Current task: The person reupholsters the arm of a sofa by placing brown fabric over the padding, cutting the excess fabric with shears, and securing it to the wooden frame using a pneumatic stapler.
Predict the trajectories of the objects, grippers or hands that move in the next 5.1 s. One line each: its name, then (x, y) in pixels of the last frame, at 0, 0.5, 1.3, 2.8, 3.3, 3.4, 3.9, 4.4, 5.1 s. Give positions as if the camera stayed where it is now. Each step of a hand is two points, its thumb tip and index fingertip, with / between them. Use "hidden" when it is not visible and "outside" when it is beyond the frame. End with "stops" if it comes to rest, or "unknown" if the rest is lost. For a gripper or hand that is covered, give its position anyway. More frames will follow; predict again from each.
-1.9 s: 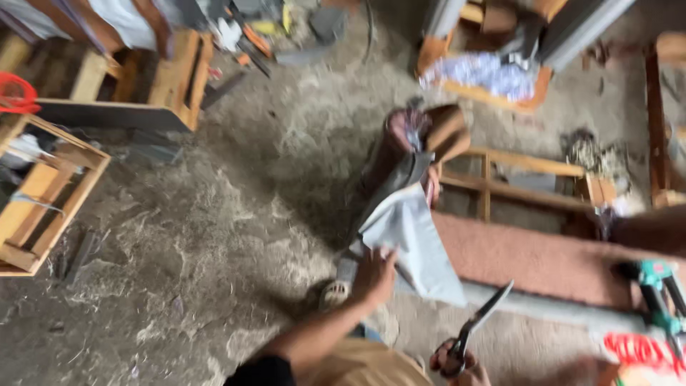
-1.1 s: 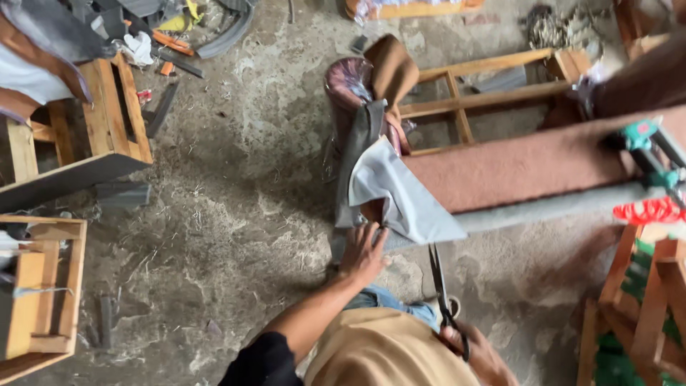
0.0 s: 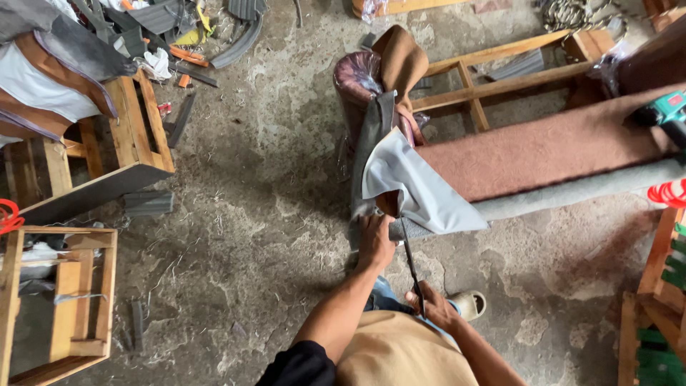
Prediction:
black-handled shears: (413, 273) (412, 275) (420, 283) (430, 207) (507, 169) stops
long grey fabric panel with pale backing: (416, 193) (409, 193) (398, 187) (398, 187) (409, 224) (406, 225) (425, 225) (415, 226) (425, 218)
left hand: (391, 242)/(392, 219) (386, 242)/(386, 225) (348, 270)/(360, 252) (437, 218)/(445, 204) (380, 255)/(382, 252) (394, 228)/(402, 220) (413, 242)/(432, 233) (402, 241)/(417, 241) (419, 245)/(443, 231)
right hand: (406, 295)/(414, 299) (405, 291)/(421, 302) (419, 310)/(433, 310) (412, 214)/(422, 218) (386, 255)/(377, 259) (377, 250)/(373, 249) (398, 239)/(384, 234) (386, 248)/(374, 246) (393, 238)/(383, 236)

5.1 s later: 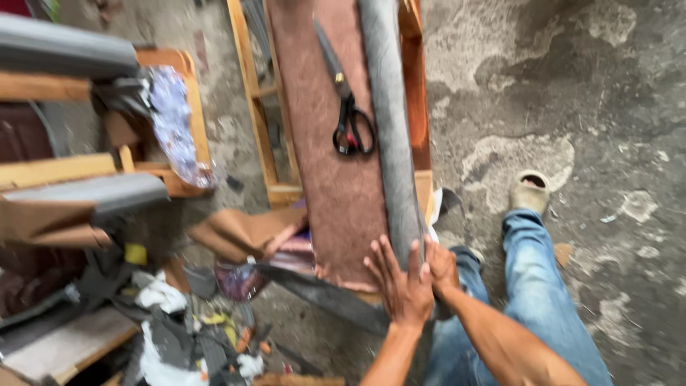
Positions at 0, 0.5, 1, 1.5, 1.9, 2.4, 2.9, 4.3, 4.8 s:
teal pneumatic stapler: outside outside outside outside (514, 90) (455, 259) (454, 261) (426, 172) (453, 177)
red coiled air hose: outside outside outside outside outside (500, 175) (480, 150) (468, 109) (500, 119)
long grey fabric panel with pale backing: (405, 214) (403, 206) (400, 199) (388, 183) (377, 169) (399, 217) (414, 203) (404, 145) (404, 155)
left hand: (428, 265)/(414, 240) (418, 257)/(420, 237) (420, 239)/(395, 240) unknown
right hand: (427, 240)/(425, 243) (429, 245)/(429, 242) (404, 66)/(407, 47) outside (519, 111)/(525, 111) (455, 273)/(457, 273) (455, 280)/(442, 272) (407, 192)/(427, 194) (448, 196)/(463, 199)

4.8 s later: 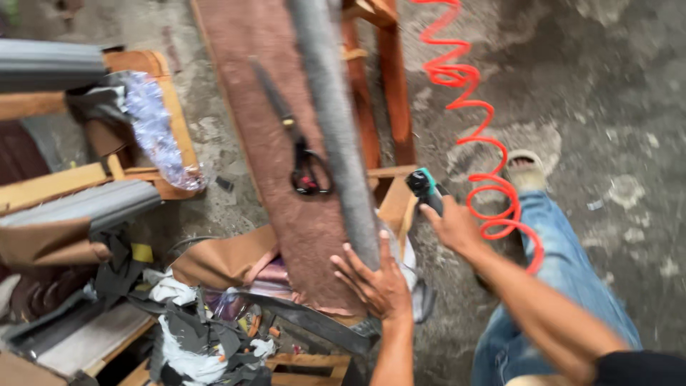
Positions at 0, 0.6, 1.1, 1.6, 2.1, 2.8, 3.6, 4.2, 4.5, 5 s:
teal pneumatic stapler: (427, 191) (442, 255) (432, 255) (469, 198) (512, 141) (300, 50) outside stops
red coiled air hose: (472, 129) (440, 116) (429, 131) (582, 49) (432, 161) (330, 200) (384, 255) (384, 255) (384, 255) hidden
long grey fabric panel with pale backing: (359, 214) (371, 208) (375, 214) (350, 283) outside stops
dark grey fabric panel: (313, 322) (313, 322) (313, 322) (313, 322) (280, 362) (321, 333) (309, 265) (349, 247) (359, 250) (440, 189)
left hand: (387, 251)/(383, 231) (382, 250)/(369, 232) (385, 251)/(361, 245) (407, 261)/(371, 251) (363, 363)/(338, 365) (413, 336)/(411, 337) (431, 299)/(434, 299) (458, 247)/(464, 237) (482, 220)/(487, 203) (534, 140)/(519, 145)
right hand: (424, 207)/(441, 208) (436, 238)/(421, 258) (420, 237)/(418, 259) (486, 235)/(490, 229) (499, 218)/(500, 192) (314, 202)/(289, 182) (409, 239)/(408, 229) (414, 202)/(424, 202) (438, 244)/(438, 226) (487, 206)/(479, 201)

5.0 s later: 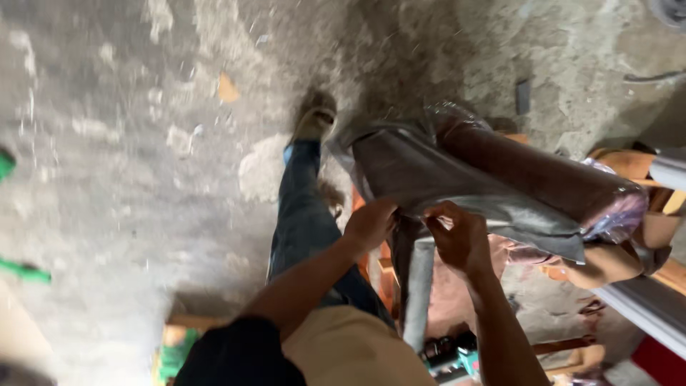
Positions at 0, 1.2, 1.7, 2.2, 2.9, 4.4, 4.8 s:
dark grey fabric panel: (445, 184) (403, 200) (401, 211) (395, 205) (402, 200) (408, 182) (409, 158)
left hand: (398, 219)/(399, 207) (368, 230)/(361, 226) (368, 222)/(373, 227) (357, 226)/(358, 222) (363, 220)/(357, 220) (365, 210)/(357, 209) (393, 220)/(415, 204)
right hand: (429, 219)/(431, 213) (394, 239)/(397, 239) (399, 266)/(403, 262) (392, 267)/(395, 266) (413, 271)/(417, 268) (393, 246)/(396, 248) (402, 229)/(401, 223)

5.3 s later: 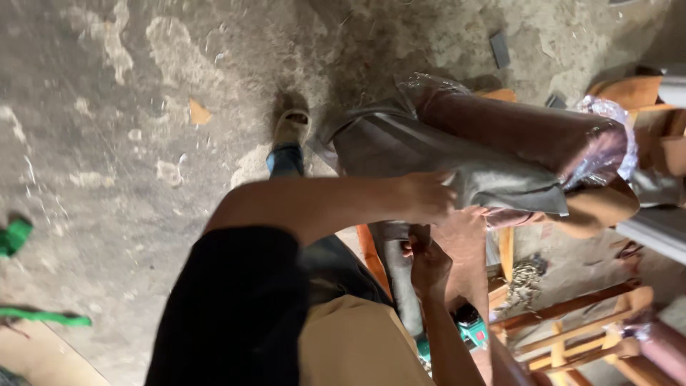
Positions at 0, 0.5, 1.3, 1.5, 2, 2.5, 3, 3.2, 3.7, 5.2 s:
teal pneumatic stapler: (465, 330) (465, 330) (498, 291) (494, 309) (422, 237) (413, 235) (419, 229) (413, 221) (402, 256) (339, 195)
red coiled air hose: hidden (423, 308) (453, 340) (444, 330) (454, 307) (441, 297) (446, 295) (436, 273) (449, 284) (330, 265)
long grey fabric panel with pale backing: (399, 273) (399, 273) (399, 273) (399, 273) (399, 273) (399, 273) (399, 273) (399, 273) (455, 199) (465, 145)
dark grey fabric panel: (434, 159) (484, 143) (506, 119) (500, 116) (491, 101) (476, 107) (495, 101) (500, 104) (529, 76) (529, 76)
left hand: (421, 231)/(434, 226) (425, 202)/(423, 206) (423, 185)/(429, 185) (415, 186)/(426, 186) (418, 179)/(423, 179) (414, 178)/(421, 177) (427, 156)/(440, 154) (437, 156)/(447, 153) (397, 182)/(410, 181) (420, 138)/(424, 130)
right hand: (414, 243)/(410, 242) (425, 217)/(420, 216) (475, 291)/(491, 297) (470, 310)/(485, 313) (404, 248)/(402, 250) (394, 244)/(393, 242) (399, 239)/(395, 241) (395, 230)/(392, 229) (384, 267)/(407, 268) (333, 172)/(338, 179)

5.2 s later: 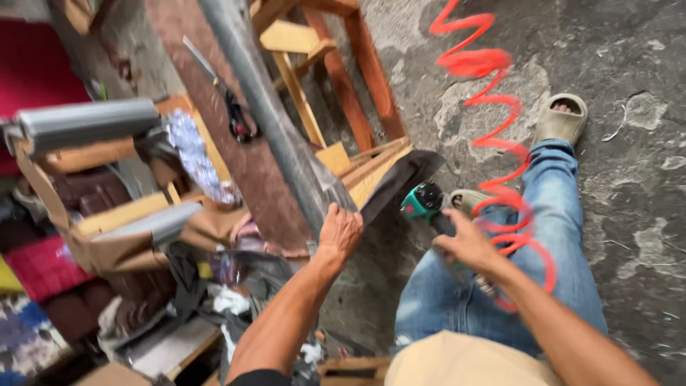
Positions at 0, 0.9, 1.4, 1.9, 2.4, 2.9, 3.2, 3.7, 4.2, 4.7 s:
teal pneumatic stapler: (437, 220) (401, 233) (424, 219) (388, 309) (345, 322) (313, 301) (305, 302) (305, 297) (313, 316) (291, 296)
red coiled air hose: (493, 129) (414, 127) (435, 130) (352, 168) (312, 221) (302, 204) (284, 204) (291, 242) (294, 228) (303, 320)
long grey fabric panel with pale backing: (319, 193) (322, 177) (342, 216) stops
dark grey fabric panel: (273, 268) (273, 268) (268, 268) (248, 276) (236, 279) (244, 279) (250, 279) (243, 279) (241, 268) (250, 255)
left hand: (354, 217)/(350, 221) (349, 214)/(351, 201) (326, 288)/(303, 272) (307, 284)/(302, 277) (293, 280)/(290, 274) (299, 271)/(292, 268) (301, 265)/(298, 263) (296, 297)/(297, 277) (288, 277)/(289, 269) (296, 271)/(296, 267)
right hand: (436, 239)/(438, 214) (399, 252)/(389, 243) (428, 245)/(427, 233) (388, 337)/(396, 311) (344, 349)/(354, 332) (323, 324)/(319, 302) (316, 324)/(311, 302) (307, 320)/(314, 303) (312, 340)/(320, 322) (285, 313)/(296, 308)

